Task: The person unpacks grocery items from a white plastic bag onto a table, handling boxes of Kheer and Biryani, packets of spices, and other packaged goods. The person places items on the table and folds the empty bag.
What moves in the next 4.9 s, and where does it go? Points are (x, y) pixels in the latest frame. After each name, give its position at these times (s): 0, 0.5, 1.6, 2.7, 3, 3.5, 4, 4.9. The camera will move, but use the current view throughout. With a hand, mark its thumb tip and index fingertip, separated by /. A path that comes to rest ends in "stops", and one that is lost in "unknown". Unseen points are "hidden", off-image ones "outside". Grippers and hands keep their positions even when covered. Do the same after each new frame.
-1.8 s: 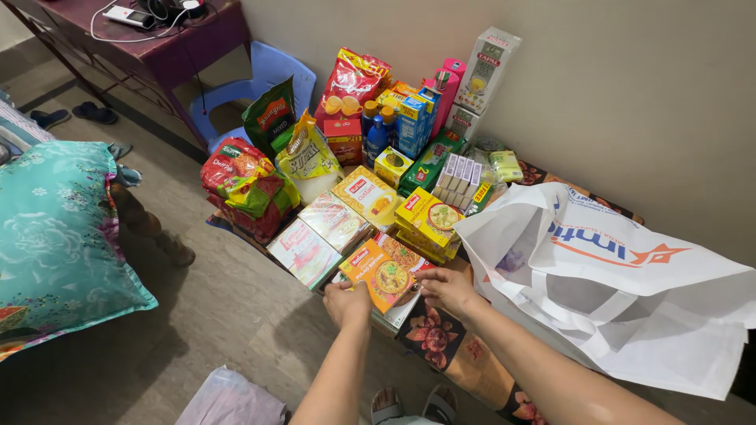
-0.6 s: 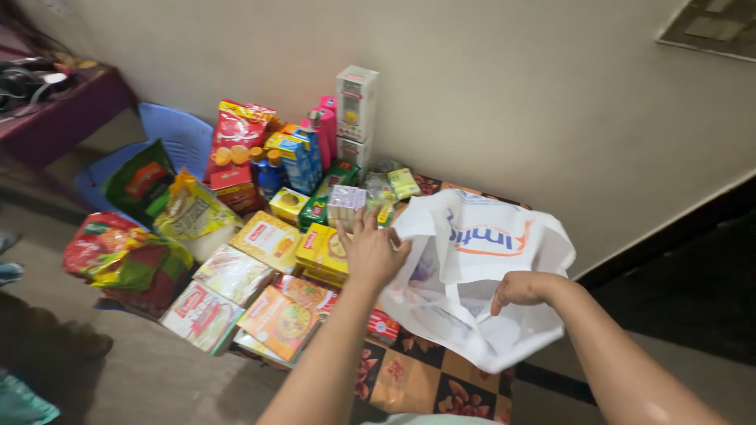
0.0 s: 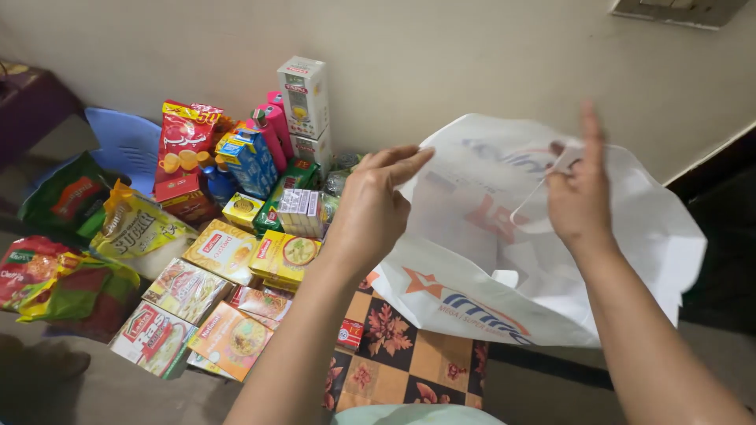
white Imtiaz bag with purple stain: (526, 242) (487, 248) (583, 223) (569, 229) (586, 253) (543, 326) (536, 258) (484, 128)
left hand: (392, 200)/(433, 150) (337, 239)/(367, 172) (389, 225)/(386, 232) (404, 199)/(396, 139) (396, 186)/(395, 185) (352, 332)/(370, 325) (364, 296)/(375, 295) outside
right hand: (557, 176)/(592, 102) (571, 165)/(585, 116) outside/(738, 175) outside outside (741, 346)/(716, 312) (726, 148)/(708, 131) (733, 162)/(735, 138)

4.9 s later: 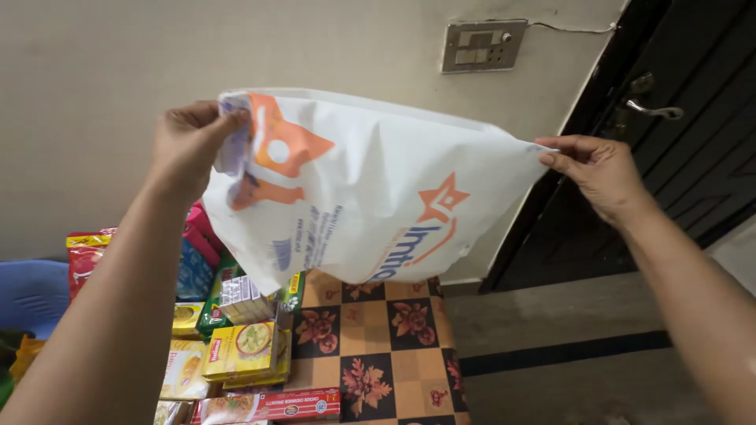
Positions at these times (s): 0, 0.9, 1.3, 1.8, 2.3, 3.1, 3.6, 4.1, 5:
white Imtiaz bag with purple stain: (366, 187) (428, 188) (468, 199) (474, 186) (445, 225) (404, 247) (424, 247) (444, 234) (461, 211)
left hand: (238, 119)/(239, 112) (218, 142)/(216, 162) (298, 159)/(300, 169) (342, 178)/(337, 177) (274, 112)/(317, 155) (403, 108)/(377, 103) (392, 178)/(385, 167) (434, 137)/(429, 124) (302, 249)/(295, 197)
right hand: (546, 159)/(541, 143) (539, 62)/(533, 69) (593, 71)/(577, 73) (618, 67)/(583, 55) (614, 105)/(605, 95) (560, 113)/(549, 106) (456, 133)/(472, 87) (455, 112)/(456, 51) unknown

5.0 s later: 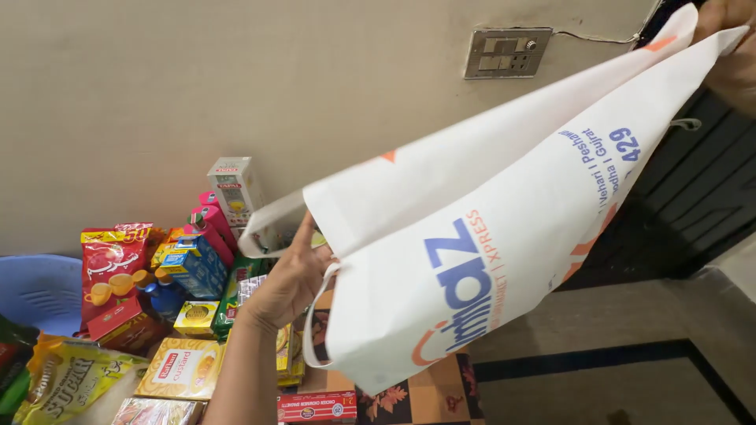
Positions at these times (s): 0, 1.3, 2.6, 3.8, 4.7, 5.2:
white Imtiaz bag with purple stain: (484, 224) (437, 264) (535, 210) (457, 316) (400, 275) (410, 325)
left hand: (327, 257)/(317, 204) (473, 152)/(482, 142) (355, 176)/(385, 179) (357, 297)/(363, 317) (344, 313)/(335, 317) (328, 360)/(317, 365)

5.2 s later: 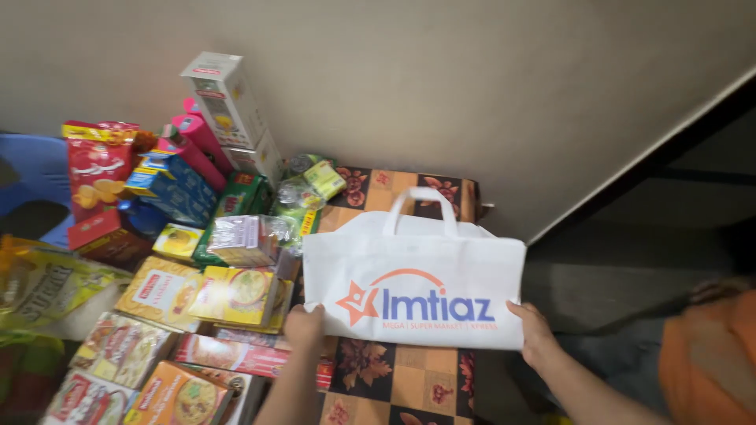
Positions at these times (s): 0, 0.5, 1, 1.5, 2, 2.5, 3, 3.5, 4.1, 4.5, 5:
white Imtiaz bag with purple stain: (416, 287) (412, 290) (385, 287) (379, 290) (406, 268) (442, 265) (420, 268) (420, 285) (336, 233) (341, 259) (274, 216)
left hand: (317, 307)/(306, 308) (445, 377)/(415, 296) (385, 379)/(381, 381) (365, 310)/(360, 296) (369, 293)/(337, 273) (360, 282)/(370, 261) (332, 240)/(327, 238) (261, 327)/(305, 272) (305, 267)/(298, 243) (248, 286)/(264, 245) (218, 243)/(236, 240)
right hand: (509, 304)/(506, 306) (494, 307)/(485, 301) (353, 285)/(382, 261) (418, 288)/(437, 280) (435, 263)/(430, 252) (497, 261)/(483, 245) (475, 256)/(468, 237) (457, 279)/(464, 255) (343, 263)/(366, 234) (363, 257)/(371, 217) (344, 196)/(309, 202)

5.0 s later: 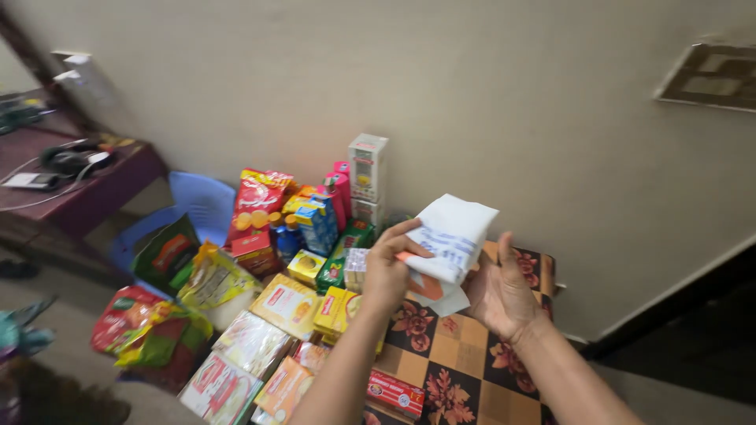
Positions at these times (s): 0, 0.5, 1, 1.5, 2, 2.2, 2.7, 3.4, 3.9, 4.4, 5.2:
white Imtiaz bag with purple stain: (446, 246) (377, 250) (285, 278) (187, 246) (63, 203) (118, 190) (220, 232) stops
white Imtiaz bag full of groceries: hidden hidden hidden hidden hidden hidden hidden hidden (569, 374) (662, 405) (615, 361)
left hand: (410, 257)/(434, 253) (379, 265)/(360, 255) (257, 288)/(265, 280) (170, 261)/(176, 254) (82, 223)/(65, 227) (125, 202)/(111, 201) (114, 212)/(96, 228) (176, 186)/(175, 189) (269, 186)/(269, 164) (424, 253)/(425, 243) (469, 403)/(452, 357)
right hand: (502, 237)/(460, 242) (380, 249)/(388, 248) (281, 280)/(281, 286) (230, 271)/(251, 262) (240, 232)/(249, 223) (134, 185)/(169, 170) (181, 171)/(209, 161) (131, 208)/(125, 172) (167, 319)/(156, 301) outside (583, 304)/(599, 327)

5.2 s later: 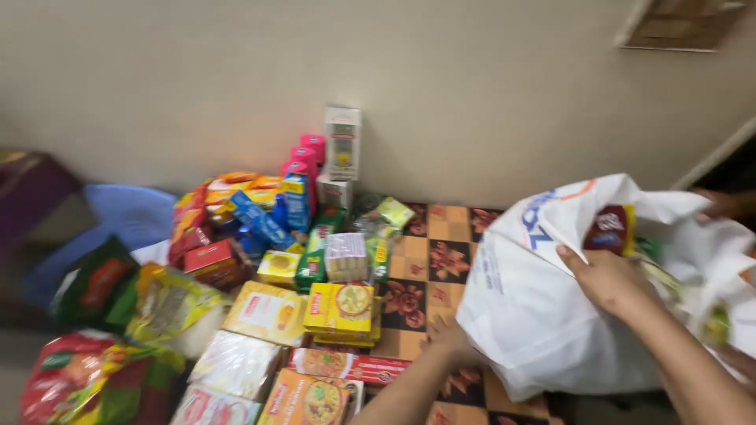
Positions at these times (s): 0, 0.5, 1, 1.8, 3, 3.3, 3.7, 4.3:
white Imtiaz bag full of groceries: (602, 295) (552, 257) (550, 244) (541, 243) (547, 231) (528, 240) (541, 243) (541, 243)
yellow and maroon Tooo Gud biscuit box: (608, 230) (608, 230) (608, 230) (608, 230) (608, 230) (469, 187) (474, 192) (622, 133)
right hand: (570, 250)/(581, 268) (490, 227)/(492, 244) (417, 284)/(442, 303) (431, 311)/(436, 307) (460, 328)/(448, 311) (467, 320)/(457, 304) (500, 173)/(484, 181) (545, 138)/(495, 152)

